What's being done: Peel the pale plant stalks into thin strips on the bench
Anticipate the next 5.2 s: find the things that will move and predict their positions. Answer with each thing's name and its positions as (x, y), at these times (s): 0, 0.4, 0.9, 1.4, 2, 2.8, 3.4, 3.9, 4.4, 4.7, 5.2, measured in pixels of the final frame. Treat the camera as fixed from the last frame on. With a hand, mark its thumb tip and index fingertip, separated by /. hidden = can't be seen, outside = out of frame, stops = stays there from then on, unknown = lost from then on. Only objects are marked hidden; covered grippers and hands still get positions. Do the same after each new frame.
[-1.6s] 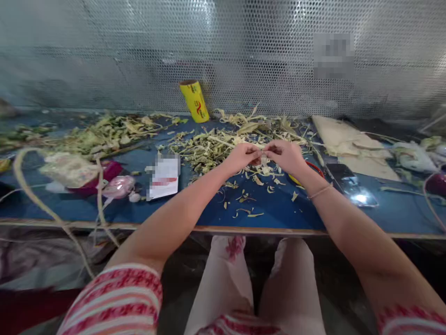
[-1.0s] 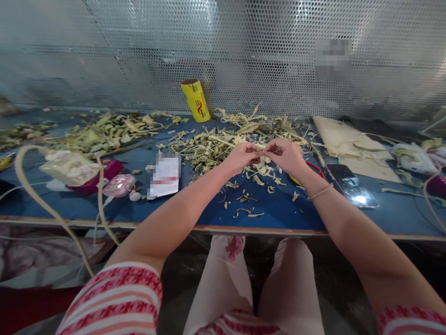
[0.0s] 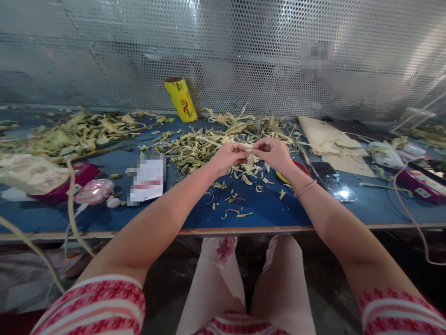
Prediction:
scissors with red and yellow handles: (284, 174) (284, 174) (284, 174) (284, 174) (284, 174) (284, 162) (278, 136) (303, 151) (266, 147) (260, 147) (257, 147)
short pale stalk piece: (249, 149) (249, 148) (248, 148) (252, 147) (240, 146) (221, 135) (223, 140) (222, 139) (220, 138) (220, 136) (231, 143)
left hand: (253, 155)/(248, 152) (255, 150)/(251, 156) (253, 152)/(251, 158) (251, 157)/(252, 153) (239, 150)/(242, 146) (222, 133)/(224, 132) (222, 131)/(222, 131) (224, 132)/(224, 132) (222, 134)/(224, 131) (222, 132)/(223, 130) (234, 135)/(231, 135)
right hand: (251, 151)/(253, 150) (252, 151)/(251, 151) (252, 152)/(248, 152) (252, 155)/(253, 153) (279, 156)/(283, 158) (286, 168)/(288, 153) (279, 147)/(288, 136) (295, 155)/(302, 150) (265, 157)/(266, 138) (261, 157)/(261, 141) (255, 155)/(257, 144)

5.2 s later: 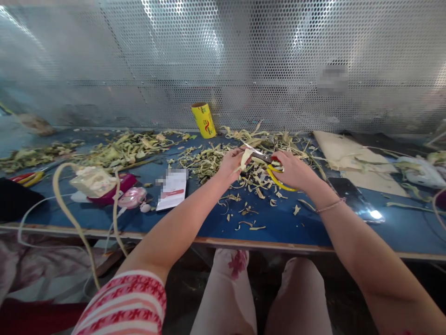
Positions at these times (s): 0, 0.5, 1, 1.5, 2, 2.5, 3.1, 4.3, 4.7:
scissors with red and yellow handles: (270, 162) (271, 163) (268, 166) (271, 166) (298, 160) (308, 174) stops
short pale stalk piece: (245, 157) (248, 160) (254, 161) (252, 159) (249, 157) (264, 161) stops
left hand: (248, 150)/(246, 150) (253, 153)/(248, 153) (256, 157)/(252, 154) (257, 158)/(253, 156) (252, 154)/(250, 154) (265, 163)/(261, 163) stops
right hand: (269, 169)/(270, 158) (273, 169)/(273, 162) (267, 171)/(272, 165) (269, 170)/(273, 166) (298, 165)/(303, 161) (266, 169)/(265, 165) (262, 166)/(258, 166) (264, 163)/(260, 164) (263, 166)/(260, 163)

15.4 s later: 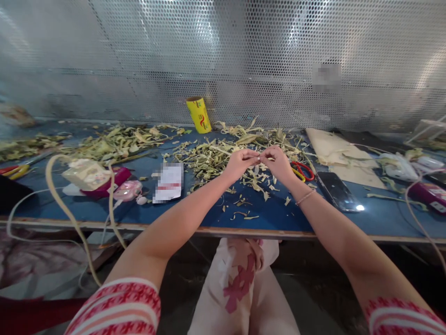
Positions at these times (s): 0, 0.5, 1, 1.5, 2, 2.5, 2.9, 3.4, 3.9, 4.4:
thin pale stalk piece: hidden hidden hidden hidden hidden hidden hidden (249, 157) (253, 147) (259, 160)
left hand: (263, 158)/(260, 156) (261, 157)/(259, 156) (259, 155)/(254, 155) (258, 157)/(254, 156) (257, 158)/(253, 160) (237, 176)/(244, 177) (246, 180)/(248, 177) (233, 163)/(238, 165) (250, 153)/(252, 145) (259, 166)/(258, 157)
right hand: (259, 157)/(260, 158) (258, 156)/(260, 156) (258, 157)/(254, 158) (258, 159)/(253, 161) (259, 160)/(256, 161) (258, 161)/(257, 160) (259, 162)/(257, 161) (257, 165)/(256, 165) (257, 166)/(256, 167) (263, 163)/(262, 164)

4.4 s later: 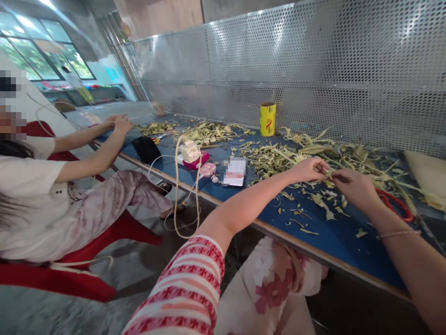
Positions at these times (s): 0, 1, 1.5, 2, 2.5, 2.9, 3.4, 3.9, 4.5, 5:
thin pale stalk piece: (330, 174) (335, 169) (336, 168) (336, 169) (337, 170) (335, 169) (335, 169) (336, 168) (333, 172) (334, 171)
left hand: (329, 180)/(330, 171) (332, 175)/(330, 170) (334, 174)/(336, 170) (336, 173)/(335, 173) (337, 173)/(333, 175) (339, 170)/(332, 170) (339, 168)/(332, 173) (337, 168)/(328, 173) (339, 176)/(330, 180) (336, 175)/(330, 176)
right hand: (334, 180)/(331, 180) (340, 169)/(338, 168) (339, 168)/(339, 168) (340, 168)/(339, 168) (340, 171)/(336, 169) (338, 170)/(332, 169) (336, 169)/(333, 170) (336, 169)/(338, 167) (338, 174)/(333, 176) (340, 174)/(336, 177)

